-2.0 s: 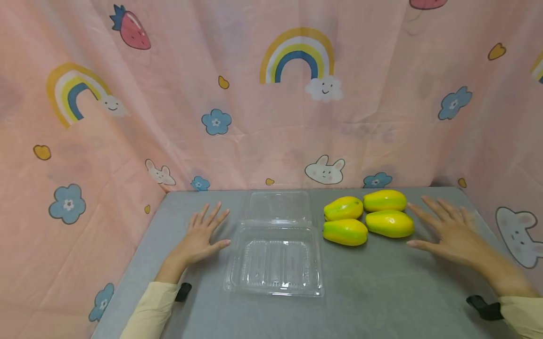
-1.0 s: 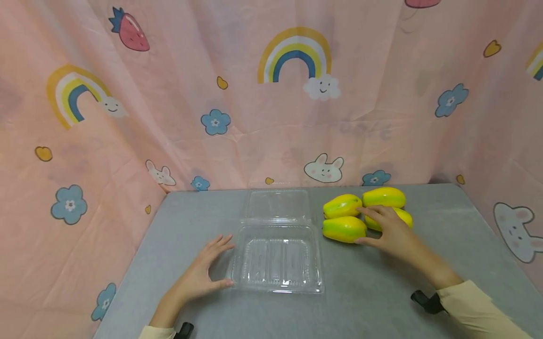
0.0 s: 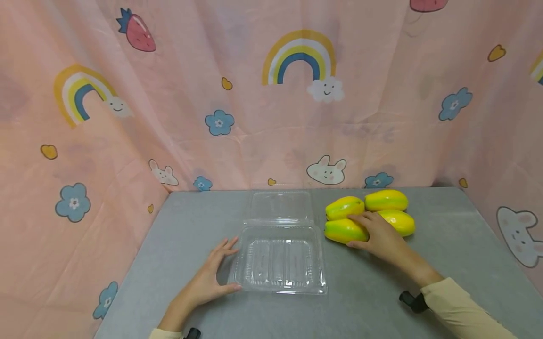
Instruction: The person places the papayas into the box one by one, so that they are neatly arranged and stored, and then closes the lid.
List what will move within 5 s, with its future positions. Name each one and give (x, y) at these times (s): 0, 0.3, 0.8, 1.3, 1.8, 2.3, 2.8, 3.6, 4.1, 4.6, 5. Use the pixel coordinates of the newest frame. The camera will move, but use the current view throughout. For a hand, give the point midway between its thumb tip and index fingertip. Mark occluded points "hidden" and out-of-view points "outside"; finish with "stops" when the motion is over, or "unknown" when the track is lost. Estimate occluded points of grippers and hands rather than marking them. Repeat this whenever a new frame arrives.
yellow-green papaya: (347, 232) (347, 231) (349, 228) (344, 227) (333, 226) (319, 226) (304, 227) (285, 231) (273, 236) (264, 241) (263, 243)
right hand: (355, 230) (356, 229) (359, 227) (355, 225) (343, 224) (329, 225) (316, 225) (296, 228) (285, 233) (276, 239) (273, 241)

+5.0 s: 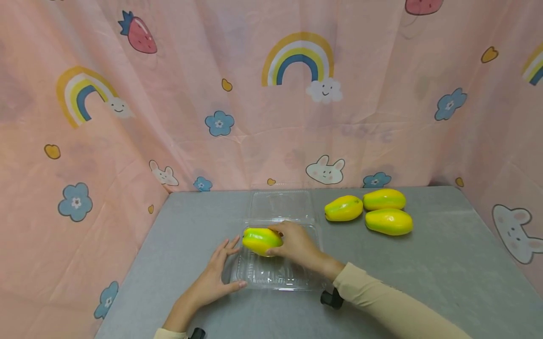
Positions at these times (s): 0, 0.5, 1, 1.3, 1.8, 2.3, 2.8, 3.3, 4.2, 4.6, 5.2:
right hand: (273, 240) (273, 242) (273, 239) (272, 240) (273, 240) (274, 241) (273, 239) (273, 239) (278, 239) (289, 234) (323, 218)

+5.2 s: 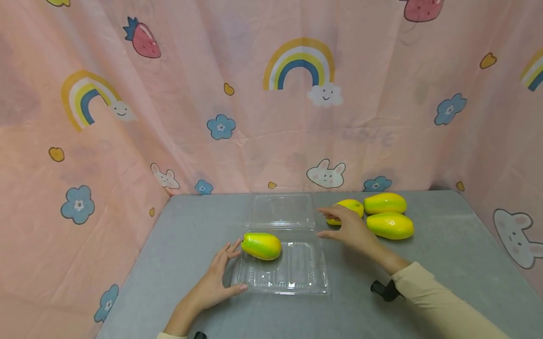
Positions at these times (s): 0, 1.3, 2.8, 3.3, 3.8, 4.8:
right hand: (324, 221) (352, 201) (354, 206) (355, 205) (355, 205) (357, 210)

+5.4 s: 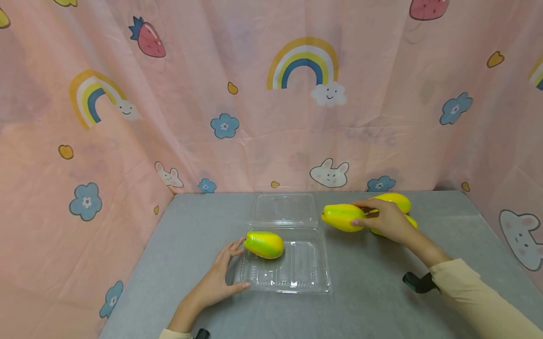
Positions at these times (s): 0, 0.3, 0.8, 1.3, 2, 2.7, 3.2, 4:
yellow-green papaya: (344, 218) (339, 218) (330, 222) (320, 223) (309, 227) (303, 233) (301, 237) (299, 239)
right hand: (358, 211) (354, 212) (344, 216) (334, 218) (322, 222) (315, 229) (314, 233) (312, 235)

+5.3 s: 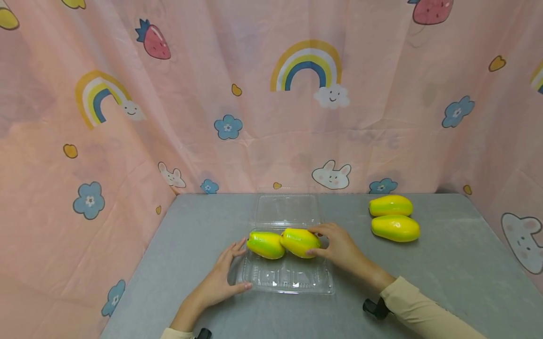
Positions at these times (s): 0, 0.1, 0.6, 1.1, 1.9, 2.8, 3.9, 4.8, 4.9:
yellow-green papaya: (300, 243) (300, 243) (300, 244) (300, 244) (300, 245) (293, 273) (291, 267) stops
right hand: (313, 241) (313, 241) (313, 242) (313, 242) (316, 239) (317, 251) (300, 260) stops

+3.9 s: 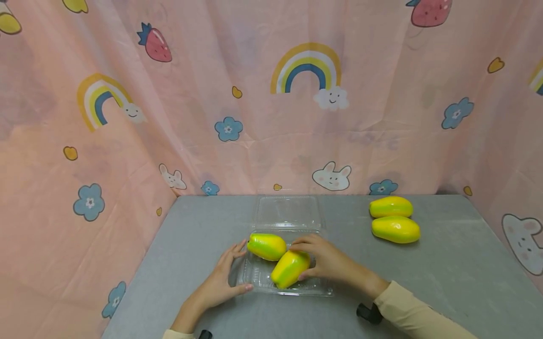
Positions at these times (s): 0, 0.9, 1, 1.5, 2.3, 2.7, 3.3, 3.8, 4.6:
yellow-green papaya: (291, 268) (292, 270) (293, 269) (299, 259) (301, 246) stops
right hand: (301, 262) (302, 262) (304, 262) (310, 254) (312, 243) stops

